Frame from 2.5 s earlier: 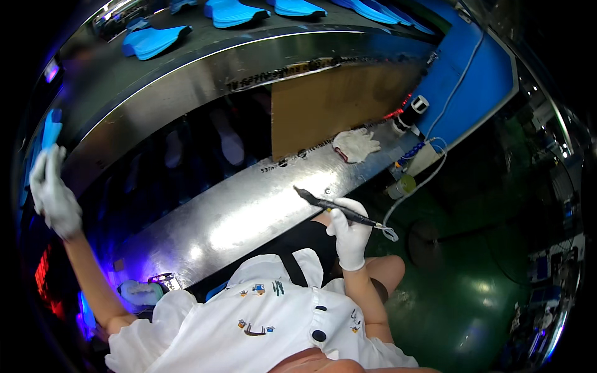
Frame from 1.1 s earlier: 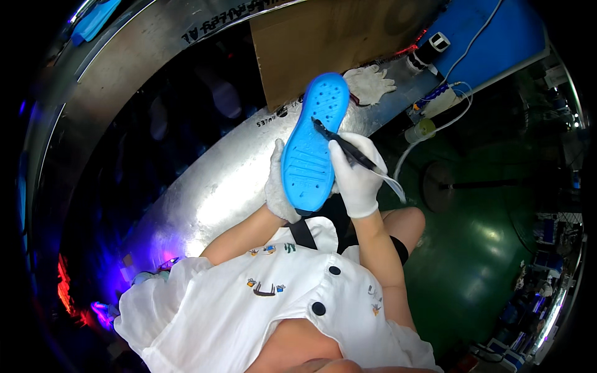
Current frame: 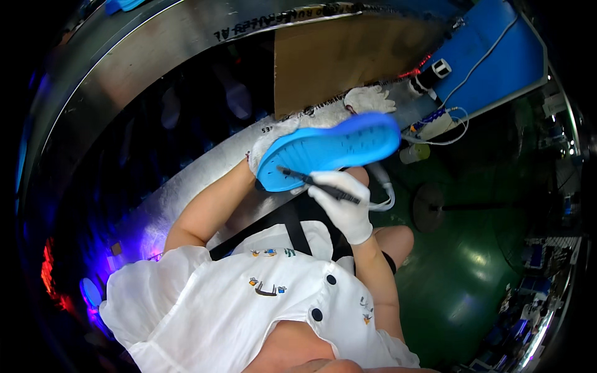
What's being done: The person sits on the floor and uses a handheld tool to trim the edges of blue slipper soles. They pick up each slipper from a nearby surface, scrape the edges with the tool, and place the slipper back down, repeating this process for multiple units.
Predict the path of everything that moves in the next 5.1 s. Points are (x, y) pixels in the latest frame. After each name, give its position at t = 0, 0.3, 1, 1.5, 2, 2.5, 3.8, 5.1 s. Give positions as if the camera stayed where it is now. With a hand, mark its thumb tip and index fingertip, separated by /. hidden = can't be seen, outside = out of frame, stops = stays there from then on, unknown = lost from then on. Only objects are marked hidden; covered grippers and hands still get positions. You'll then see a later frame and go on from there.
black brush tool with tube: (319, 186) (319, 202) (344, 203) (367, 182) (332, 197) (327, 195) (377, 178) (296, 214)
blue slipper sole: (326, 152) (329, 167) (318, 150) (300, 127) (94, 30) (89, 39) stops
blue slipper sole: hidden hidden hidden hidden hidden hidden (240, 120) (313, 138)
left hand: (287, 116)/(322, 134) (311, 127)/(326, 139) (294, 115)/(301, 122) (263, 82)/(289, 118) unknown
right hand: (304, 200)/(307, 188) (311, 212)/(307, 201) (333, 207)/(326, 195) (346, 196)/(347, 189) (321, 206)/(328, 193) (322, 203)/(324, 187) (371, 176)/(375, 169) (303, 204)/(302, 197)

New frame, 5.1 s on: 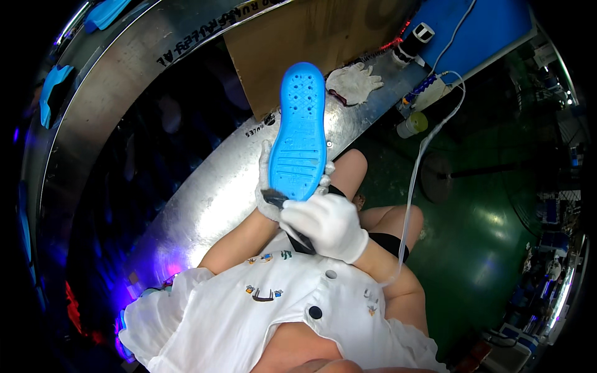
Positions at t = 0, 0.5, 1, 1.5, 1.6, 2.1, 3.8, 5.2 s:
black brush tool with tube: (291, 222) (306, 208) (314, 208) (318, 200) (340, 210) (357, 207) (331, 199) (309, 138)
blue slipper sole: (299, 132) (307, 130) (333, 159) (325, 152) (324, 152) (311, 146) (77, 48) (77, 48)
left hand: (260, 139)/(319, 141) (262, 127)/(310, 128) (302, 137)/(318, 139) (289, 128)/(299, 127) (281, 124)/(289, 127) (271, 123)/(284, 124) unknown
right hand: (296, 209)/(293, 203) (306, 211)/(303, 203) (311, 220)/(307, 211) (328, 222)/(316, 211) (336, 214)/(326, 202) (349, 205)/(341, 194) (318, 208)/(322, 191) (295, 140)/(300, 138)

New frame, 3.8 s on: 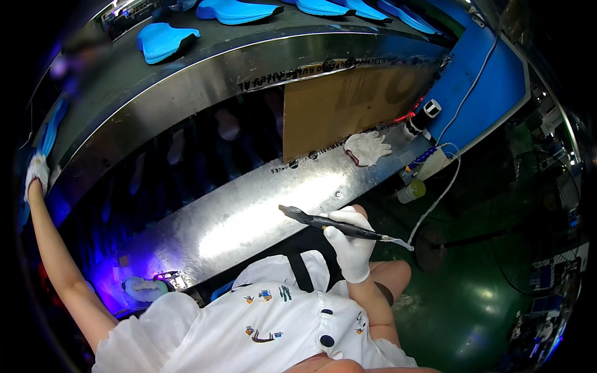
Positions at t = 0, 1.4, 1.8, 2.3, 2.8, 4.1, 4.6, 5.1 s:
black brush tool with tube: (334, 225) (323, 185) (318, 210) (337, 200) (304, 232) (333, 252) (344, 246) (341, 240)
blue slipper sole: (49, 135) (300, 185) (318, 193) (315, 180) (315, 173) (314, 195) (302, 183) (277, 164)
left hand: (41, 147)/(37, 142) (268, 184)/(293, 197) (290, 189)/(320, 203) (276, 182)/(317, 185) (279, 166)/(323, 175) (302, 164)/(311, 168) (286, 143)/(287, 154) (222, 137)/(249, 144)
right hand: (323, 230)/(329, 217) (311, 184)/(315, 184) (308, 204)/(313, 198) (325, 195)/(328, 189) (295, 229)/(300, 221) (322, 243)/(315, 230) (332, 246)/(327, 234) (334, 248)/(337, 233)

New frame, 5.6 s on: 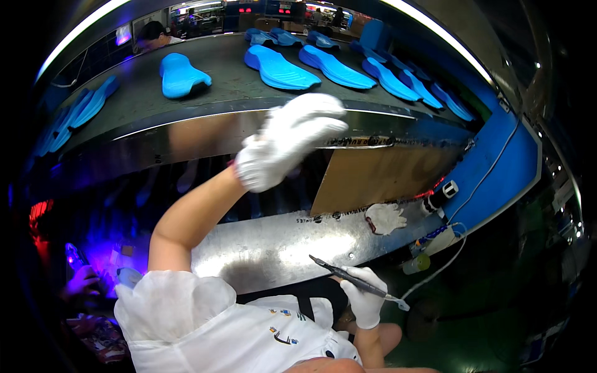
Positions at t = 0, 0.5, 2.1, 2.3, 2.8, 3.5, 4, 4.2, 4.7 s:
black brush tool with tube: (351, 278) (344, 274) (370, 266) (367, 258) (372, 259) (346, 267) (357, 267) (321, 285) (316, 288)
blue slipper sole: hidden hidden (298, 230) (297, 231) (323, 244) (334, 240) (330, 227) (332, 228) (344, 262)
left hand: (330, 140)/(337, 127) (212, 92)/(225, 80) (283, 260)/(281, 258) (278, 224)/(291, 231) (320, 235)/(343, 256) (309, 230)/(347, 251) (311, 221)/(345, 237) (315, 217)/(351, 234) (332, 222)/(346, 244)
right hand: (338, 283)/(347, 270) (334, 279)/(343, 267) (362, 262)/(366, 258) (361, 254)/(360, 252) (360, 252)/(359, 258) (342, 263)/(346, 256) (337, 269)/(341, 262) (321, 276)/(324, 271) (311, 290)/(315, 280)

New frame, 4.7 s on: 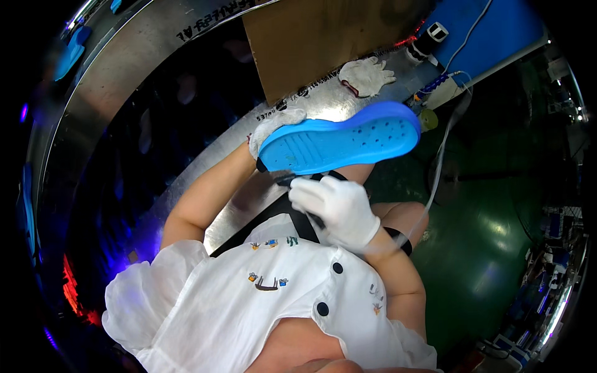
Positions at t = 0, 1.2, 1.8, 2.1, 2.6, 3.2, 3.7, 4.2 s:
black brush tool with tube: (306, 200) (355, 201) (330, 168) (386, 186) (346, 172) (340, 175) (377, 158) (339, 122)
blue slipper sole: (338, 142) (331, 132) (324, 114) (156, 53) outside stops
blue slipper sole: hidden hidden hidden hidden hidden (30, 212) (58, 171) (302, 134)
left hand: (296, 104)/(327, 124) (298, 98)/(309, 102) (275, 112)/(324, 117) (76, 85)/(154, 20) unknown
right hand: (303, 205)/(301, 192) (350, 198)/(346, 182) (325, 166)/(326, 155) (377, 194)/(388, 171) (331, 180)/(337, 160) (325, 182)/(328, 164) (372, 158)/(373, 148) (334, 123)/(337, 126)

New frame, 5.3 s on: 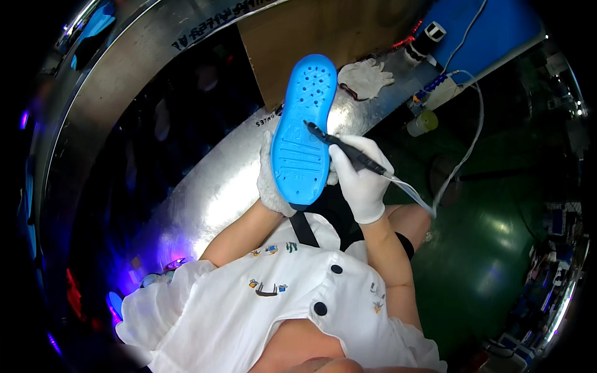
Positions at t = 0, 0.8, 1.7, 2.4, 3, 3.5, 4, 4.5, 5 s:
black brush tool with tube: (349, 150) (334, 169) (323, 211) (352, 194) (350, 183) (338, 171) (321, 178) (391, 153) (326, 121)
blue slipper sole: (303, 131) (306, 120) (330, 147) (308, 114) (67, 66) (65, 78) stops
blue slipper sole: hidden hidden hidden hidden hidden hidden (27, 181) (231, 101) (301, 132)
left hand: (260, 138)/(312, 137) (253, 106)/(307, 113) (318, 118)/(332, 117) (275, 70)/(307, 105) (34, 131)/(76, 44) unknown
right hand: (310, 176)/(312, 163) (305, 183)/(309, 173) (320, 207)/(308, 197) (346, 191)/(335, 179) (333, 190)/(337, 174) (328, 182)/(332, 164) (312, 187)/(314, 170) (384, 154)/(390, 145) (316, 126)/(321, 129)

